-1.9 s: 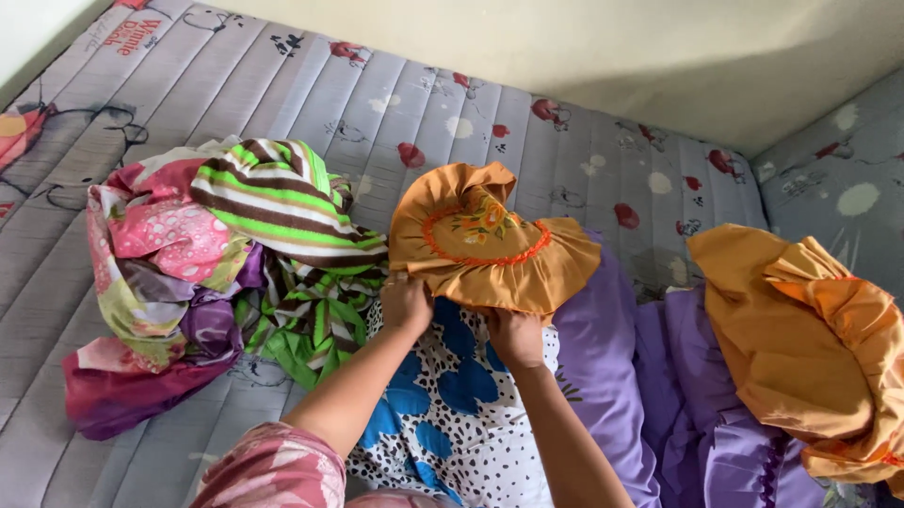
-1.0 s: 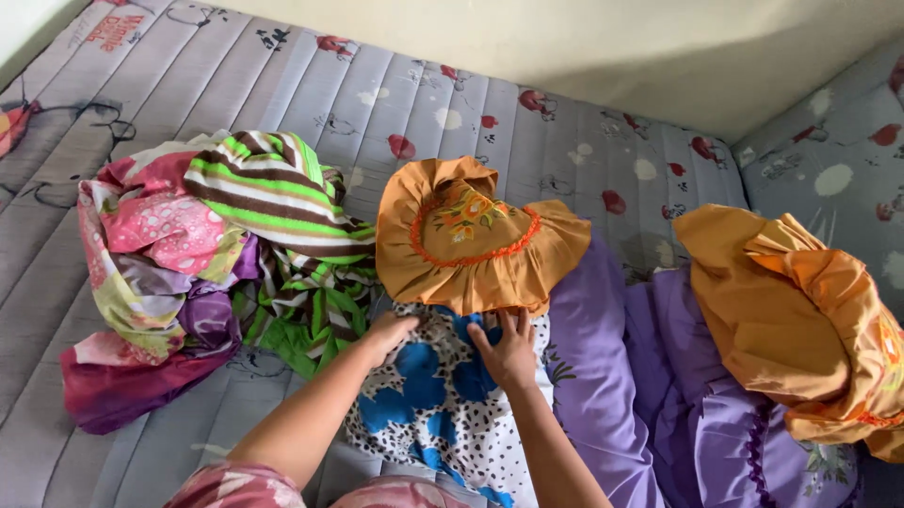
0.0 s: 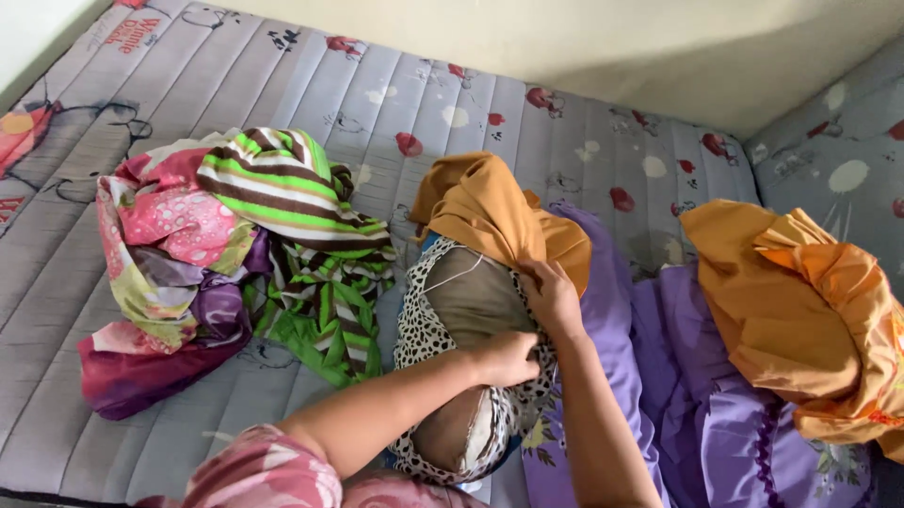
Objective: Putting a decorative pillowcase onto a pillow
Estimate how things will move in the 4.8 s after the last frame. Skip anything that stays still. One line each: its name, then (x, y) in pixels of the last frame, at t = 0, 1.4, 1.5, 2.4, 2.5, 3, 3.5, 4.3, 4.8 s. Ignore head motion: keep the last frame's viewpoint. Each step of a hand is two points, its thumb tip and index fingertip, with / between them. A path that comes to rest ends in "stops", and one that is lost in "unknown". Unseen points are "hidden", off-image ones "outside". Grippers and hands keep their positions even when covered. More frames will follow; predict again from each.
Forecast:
orange ruffled embroidered pillowcase: (497, 220) (535, 238) (535, 247) (526, 228) (507, 226) (488, 242) (466, 261) (457, 260) (468, 258)
black-dotted white pillow with blue flowers: (469, 346) (508, 374) (511, 379) (459, 354) (427, 334) (389, 359) (361, 362) (350, 341) (357, 344)
left hand: (535, 362)/(533, 347) (545, 373)/(555, 347) (538, 373)/(547, 356) (447, 283)/(436, 289) (454, 285)/(441, 262) (437, 366)/(442, 329) (395, 362)/(394, 323) (386, 311)/(369, 269) (366, 310)/(320, 265)
right hand: (524, 281)/(524, 260) (540, 298)/(543, 293) (539, 332)/(544, 328) (547, 329)/(544, 330) (526, 338)/(522, 338) (459, 293)/(470, 270) (396, 331)/(391, 324) (411, 356)/(410, 350) (451, 353)/(483, 350)

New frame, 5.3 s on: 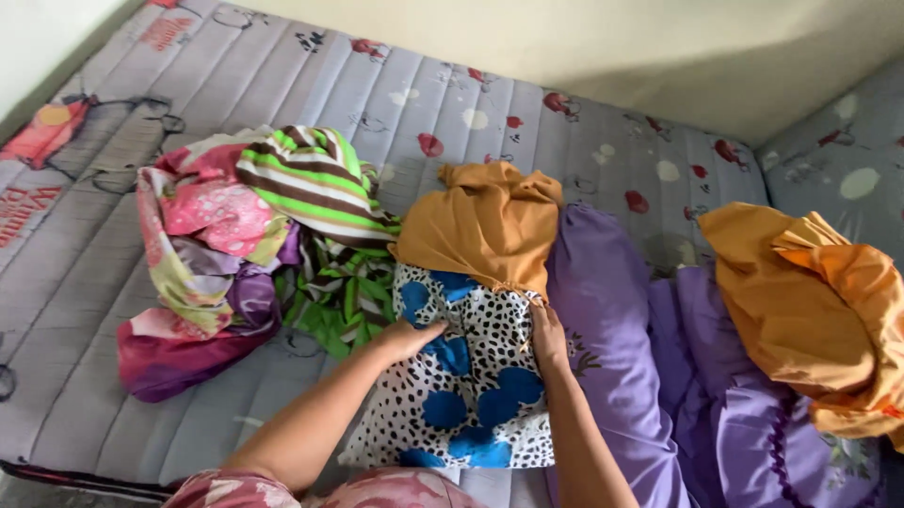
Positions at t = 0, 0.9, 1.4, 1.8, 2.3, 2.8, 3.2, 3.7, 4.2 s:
orange ruffled embroidered pillowcase: (480, 229) (484, 242) (464, 272) (462, 266) (463, 266) (460, 273) (462, 282) (473, 260) (472, 273)
black-dotted white pillow with blue flowers: (459, 353) (447, 380) stops
left hand: (446, 319)/(416, 311) (418, 294)/(410, 300) (400, 359)/(392, 364) (404, 278)/(399, 275) (410, 233)/(400, 235) (386, 267)/(400, 279) (382, 293)/(382, 307) (426, 273)/(425, 250) (403, 317)/(407, 320)
right hand: (535, 304)/(529, 304) (505, 306)/(504, 297) (494, 353)/(494, 359) (511, 308)/(511, 305) (519, 259)/(531, 254) (534, 271)/(539, 270) (537, 298)/(536, 297) (538, 306)/(542, 281) (539, 324)/(537, 321)

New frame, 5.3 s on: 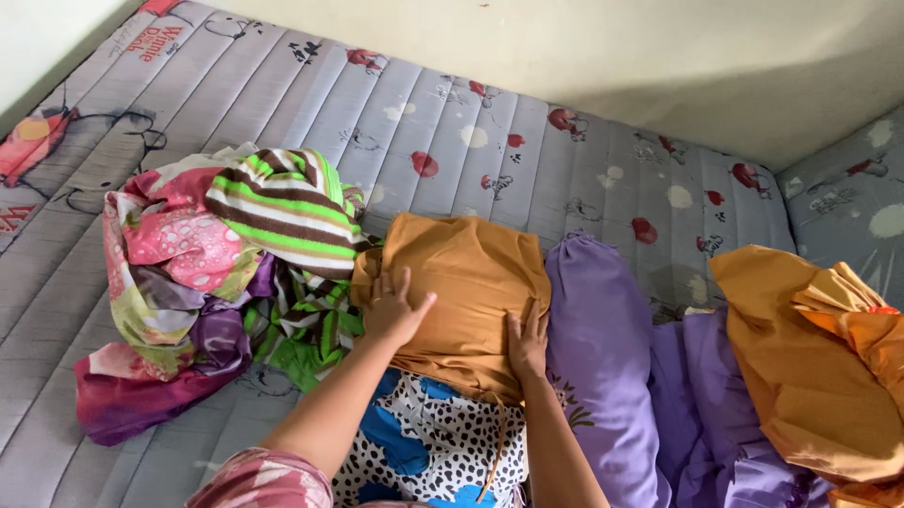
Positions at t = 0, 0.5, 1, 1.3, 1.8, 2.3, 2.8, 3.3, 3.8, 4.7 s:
orange ruffled embroidered pillowcase: (455, 303) (462, 313) (467, 308) (459, 316) (460, 335) (458, 339) (469, 317) (487, 257) (501, 263) (525, 293)
black-dotted white pillow with blue flowers: (438, 409) (438, 409) (438, 409) (438, 409) (438, 409) (438, 409) (437, 416) (455, 366) (472, 408) (472, 442)
left hand: (437, 297)/(409, 267) (402, 308)/(378, 291) (415, 367)/(391, 329) (415, 388)/(411, 365) (401, 400)/(402, 401) (375, 429)/(365, 411) (429, 421)/(424, 419) (526, 448)/(513, 415) (508, 423)/(488, 356) (493, 463)/(493, 417)
right hand: (509, 314)/(540, 296) (542, 346)/(544, 350) (525, 388)/(530, 383) (466, 422)/(477, 401) (448, 447)/(465, 442) (445, 458)/(443, 437) (489, 396)/(511, 374) (545, 373)/(524, 351) (546, 367)/(552, 344) (514, 457)/(521, 448)

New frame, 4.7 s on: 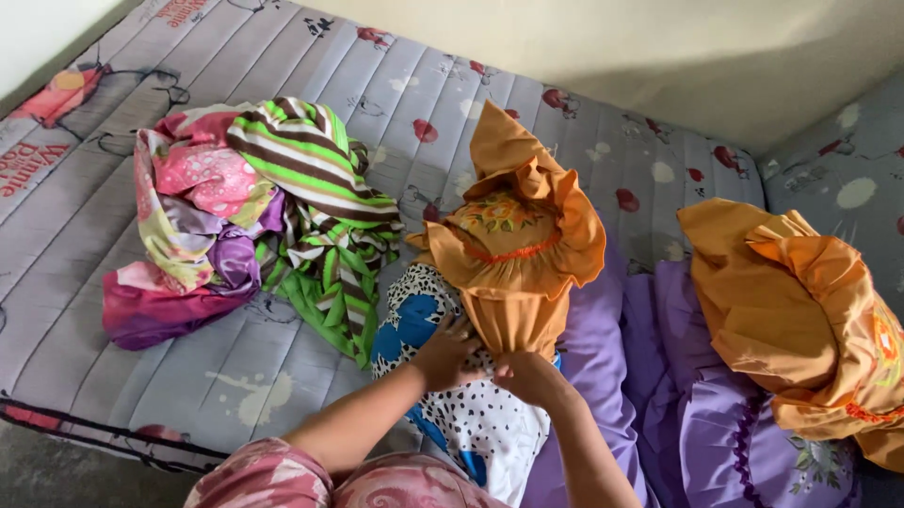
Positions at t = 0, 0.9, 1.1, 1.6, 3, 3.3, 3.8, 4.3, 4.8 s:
orange ruffled embroidered pillowcase: (514, 233) (530, 215) (487, 195) (475, 197) (462, 245) (441, 248) (451, 240) (436, 246) (441, 248)
black-dotted white pillow with blue flowers: (463, 374) (435, 309) (421, 308) (409, 311) (353, 338) (353, 338) (399, 353) (363, 373) (363, 373)
left hand: (481, 378)/(483, 343) (469, 279)/(447, 279) (486, 299)/(475, 280) (451, 323)/(456, 290) (370, 248)/(369, 235) (324, 280)/(326, 281) (356, 295)/(366, 305) (383, 321)/(349, 257) (392, 320)/(400, 311)
right hand: (501, 376)/(507, 369) (520, 303)/(504, 297) (483, 306)/(473, 303) (487, 264)/(491, 246) (448, 366)/(446, 354) (442, 361)/(453, 345) (506, 356)/(495, 353) (481, 361)/(509, 327) (466, 329)/(459, 327)

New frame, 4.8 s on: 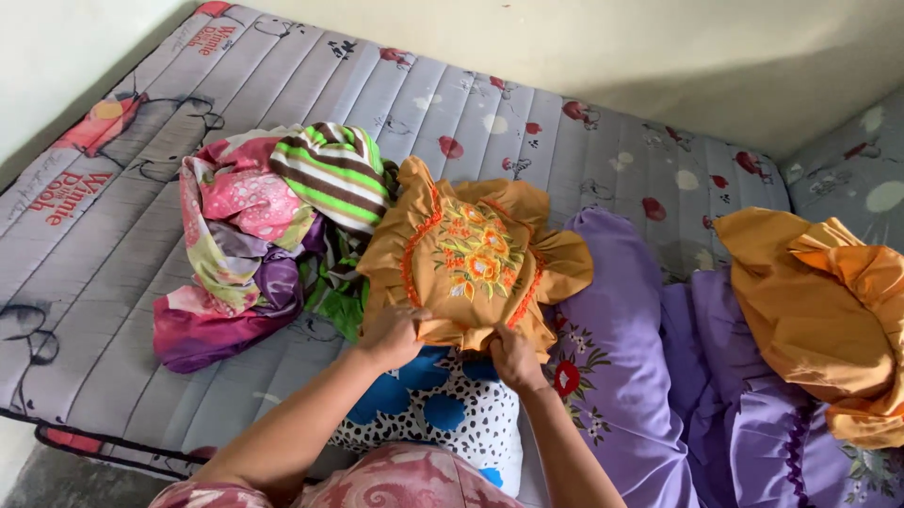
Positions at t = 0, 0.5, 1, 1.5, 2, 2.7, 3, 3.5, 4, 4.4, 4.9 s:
orange ruffled embroidered pillowcase: (469, 260) (458, 291) (458, 295) (453, 296) (452, 301) (447, 289) (447, 287) (447, 297) (447, 292) stops
left hand: (425, 332)/(432, 323) (400, 406)/(392, 400) (401, 267)/(391, 263) (370, 264)/(361, 269) (364, 296)/(358, 286) (433, 325)/(441, 291) (438, 321)/(431, 299) (425, 339)/(420, 340) (420, 347)/(426, 344) (449, 280)/(456, 246) (420, 285)/(383, 250)
right hand: (496, 339)/(489, 336) (463, 406)/(464, 404) (531, 313)/(537, 312) (519, 334)/(523, 326) (520, 351)/(515, 359) (471, 336)/(479, 295) (467, 326)/(484, 309) (466, 353)/(475, 347) (462, 354)/(467, 347) (462, 276)/(473, 251) (492, 296)/(525, 280)

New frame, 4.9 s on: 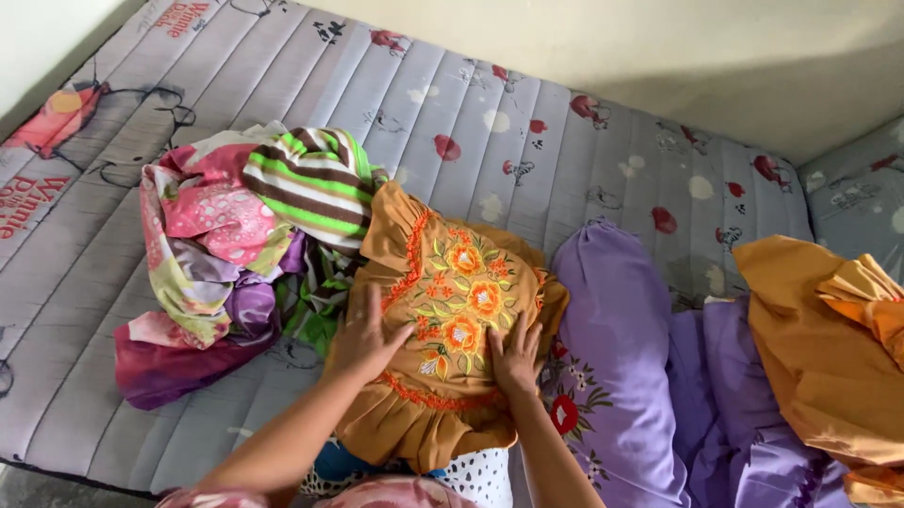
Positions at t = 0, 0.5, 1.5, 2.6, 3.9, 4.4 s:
orange ruffled embroidered pillowcase: (445, 325) (459, 315) (536, 273) (549, 312) (529, 302) (520, 321)
black-dotted white pillow with blue flowers: (438, 473) (409, 461) (470, 424) (478, 488) (393, 444) (364, 441)
left hand: (410, 326)/(370, 283) (410, 340)/(417, 338) (546, 442)/(556, 389) (540, 477)/(529, 412) (420, 406)/(422, 365) (415, 415)/(435, 369)
right hand: (490, 332)/(527, 312) (508, 347)/(517, 341) (547, 344)/(549, 324) (532, 455)/(530, 445) (473, 412)/(481, 398) (423, 339)/(443, 316)

